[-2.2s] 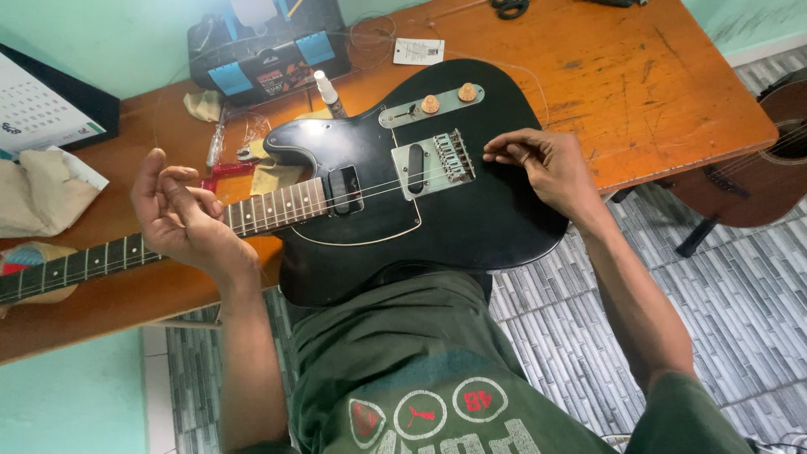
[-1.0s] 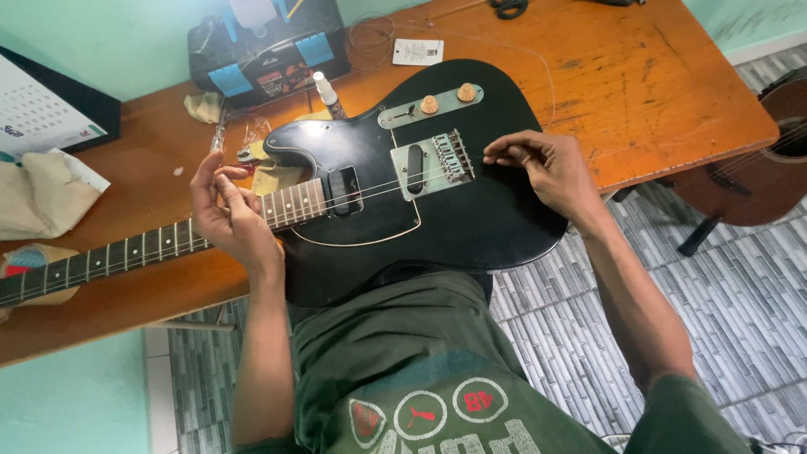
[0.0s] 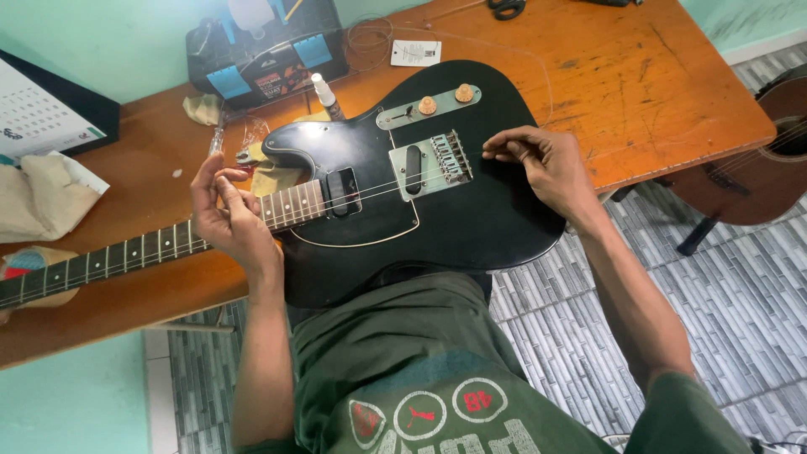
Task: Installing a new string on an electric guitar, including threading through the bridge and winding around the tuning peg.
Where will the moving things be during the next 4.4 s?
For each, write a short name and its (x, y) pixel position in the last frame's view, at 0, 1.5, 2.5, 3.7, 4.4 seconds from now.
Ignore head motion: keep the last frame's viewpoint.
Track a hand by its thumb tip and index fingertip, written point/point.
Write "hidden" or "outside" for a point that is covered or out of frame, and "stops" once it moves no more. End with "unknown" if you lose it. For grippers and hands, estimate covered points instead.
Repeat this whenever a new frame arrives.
thin metal guitar string: (485, 43) (485, 41) (461, 25) (459, 32) (444, 49)
left hand: (219, 181)/(217, 159) (220, 182)/(220, 158) (223, 181)/(224, 160) (226, 180)/(230, 162) (229, 180)/(235, 163)
right hand: (509, 142)/(489, 145) (507, 144)/(487, 148) (492, 144)/(477, 145) (498, 145)/(493, 152) (488, 149)/(484, 154)

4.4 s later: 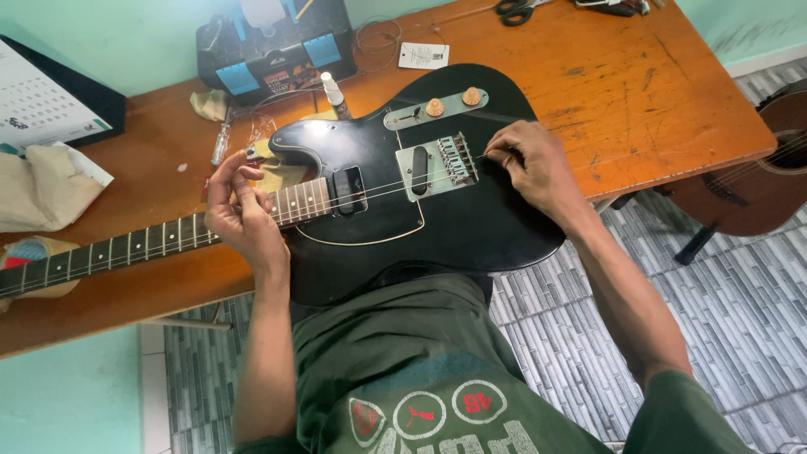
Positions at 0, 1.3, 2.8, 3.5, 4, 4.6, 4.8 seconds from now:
thin metal guitar string: (454, 50) (459, 39) (465, 52) (452, 71) (468, 46) (479, 46) (478, 35)
right hand: (493, 151)/(490, 156) (504, 148)/(508, 147) (499, 147)/(500, 151) (485, 155)/(487, 158) (501, 149)/(501, 155) (507, 141)/(508, 146) (505, 142)/(506, 148)

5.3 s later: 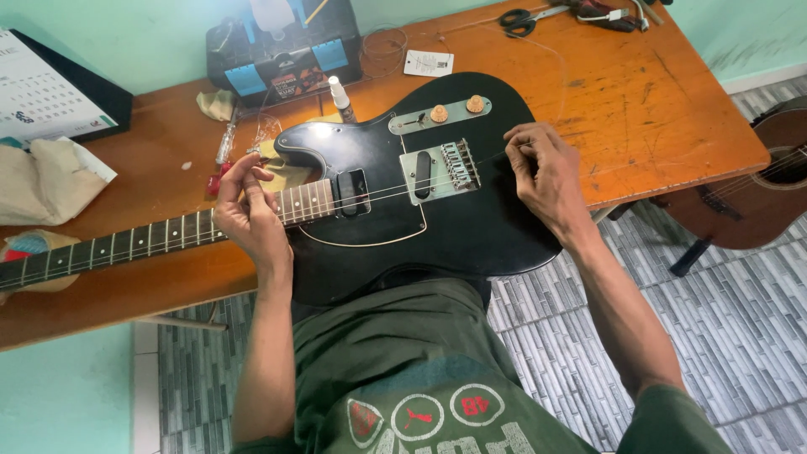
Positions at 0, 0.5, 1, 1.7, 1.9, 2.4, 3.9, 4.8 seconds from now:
thin metal guitar string: (504, 34) (530, 17) (503, 139) (480, 166) (471, 163) (442, 160) (442, 158) (446, 179)
left hand: (247, 173)/(257, 158) (247, 175)/(257, 159) (258, 159)/(203, 110) (426, 246)/(439, 228) (440, 251)/(427, 196) (418, 219)/(431, 203) stops
right hand: (510, 144)/(509, 149) (511, 146)/(508, 148) (521, 142)/(519, 147) (514, 139)/(512, 146) (515, 140)/(514, 145) (507, 144)/(507, 149) (490, 160)/(495, 165) (490, 167)/(491, 166)

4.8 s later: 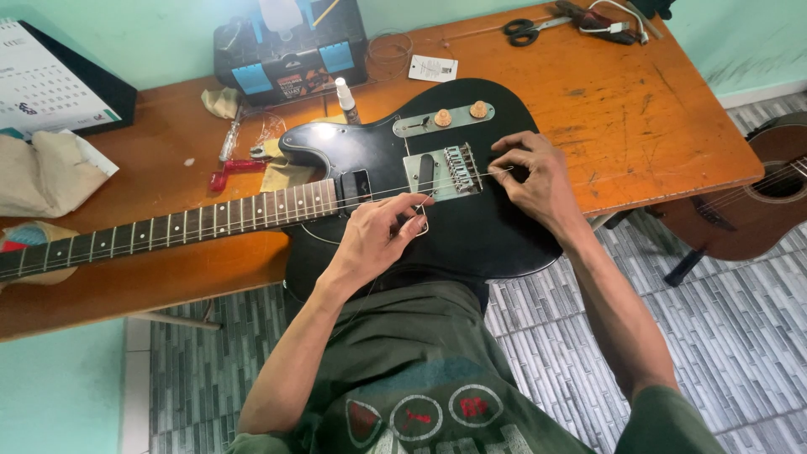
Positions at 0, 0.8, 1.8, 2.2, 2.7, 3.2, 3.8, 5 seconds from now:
thin metal guitar string: (448, 179) (447, 182) (445, 139) (433, 133) (420, 135) (453, 209) (454, 208) (481, 237)
left hand: (422, 218)/(431, 202) (422, 219)/(431, 201) (413, 183)/(431, 191) (417, 165)/(431, 176) (408, 149)/(438, 168) (444, 172)/(444, 160) (454, 170)/(443, 171) (356, 156)/(344, 168)
right hand: (491, 169)/(492, 169) (484, 173)/(482, 170) (505, 152)/(507, 162) (496, 161)/(499, 168) (484, 169)/(483, 170) stops

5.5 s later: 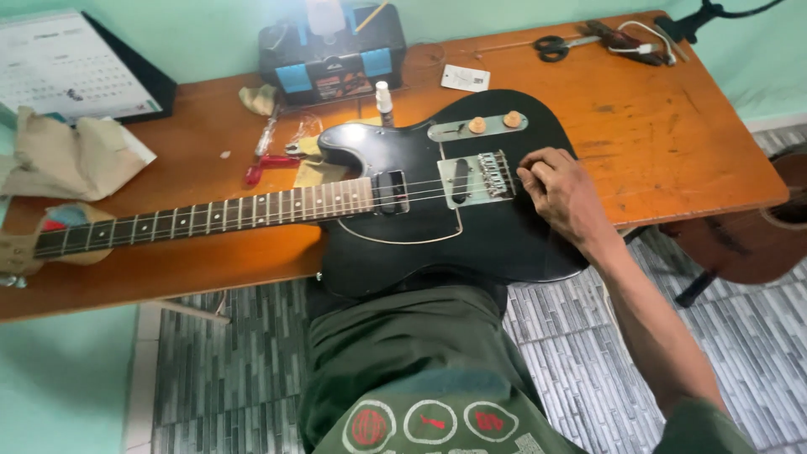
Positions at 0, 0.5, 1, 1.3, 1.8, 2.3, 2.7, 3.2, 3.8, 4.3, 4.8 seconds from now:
black electric guitar: (391, 193) (391, 193) (391, 193) (391, 193) (391, 193) (391, 193) (391, 193) (399, 186) (414, 189) (500, 169) (531, 171)
thin metal guitar string: (555, 214) (556, 223) (546, 234) (547, 233) (382, 199) (297, 205) (222, 220) stops
roll of brown tape: (76, 233) (76, 233) (76, 233) (76, 233) (76, 233) (76, 233) (76, 233) (73, 235) (104, 224) (209, 227) (234, 229)
right hand: (516, 172)/(532, 184) (514, 175)/(534, 192) (514, 182)/(528, 192) (513, 183)/(528, 194) (518, 186)/(529, 192) (480, 211)/(492, 168) (339, 247)/(315, 183) (309, 232)/(281, 191) (321, 232)/(303, 198) (416, 209)/(378, 166) (449, 212)/(422, 168)

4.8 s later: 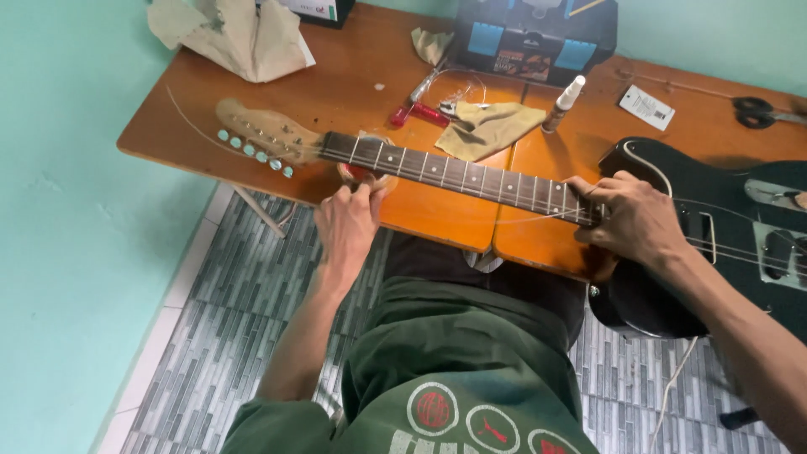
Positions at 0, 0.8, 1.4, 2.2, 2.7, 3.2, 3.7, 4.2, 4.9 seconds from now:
black electric guitar: (691, 231) (669, 227) stops
thin metal guitar string: (523, 219) (422, 207) (387, 234) (365, 246) (390, 198) (381, 202) (374, 212) (378, 226) (379, 229)
left hand: (383, 186)/(370, 194) (356, 210)/(358, 201) (213, 230)/(216, 228) (300, 213)/(304, 221) (341, 217)/(348, 222) (352, 202)/(361, 197) (236, 183)/(248, 177) (231, 146)/(241, 130) (240, 156)/(243, 136)
right hand: (582, 235)/(575, 180) (585, 252)/(612, 164) (567, 228)/(556, 198) (311, 219)/(311, 201) (405, 208)/(389, 194) (369, 198)/(364, 196) (299, 90)/(274, 104) (298, 90)/(269, 97) (316, 103)/(277, 105)

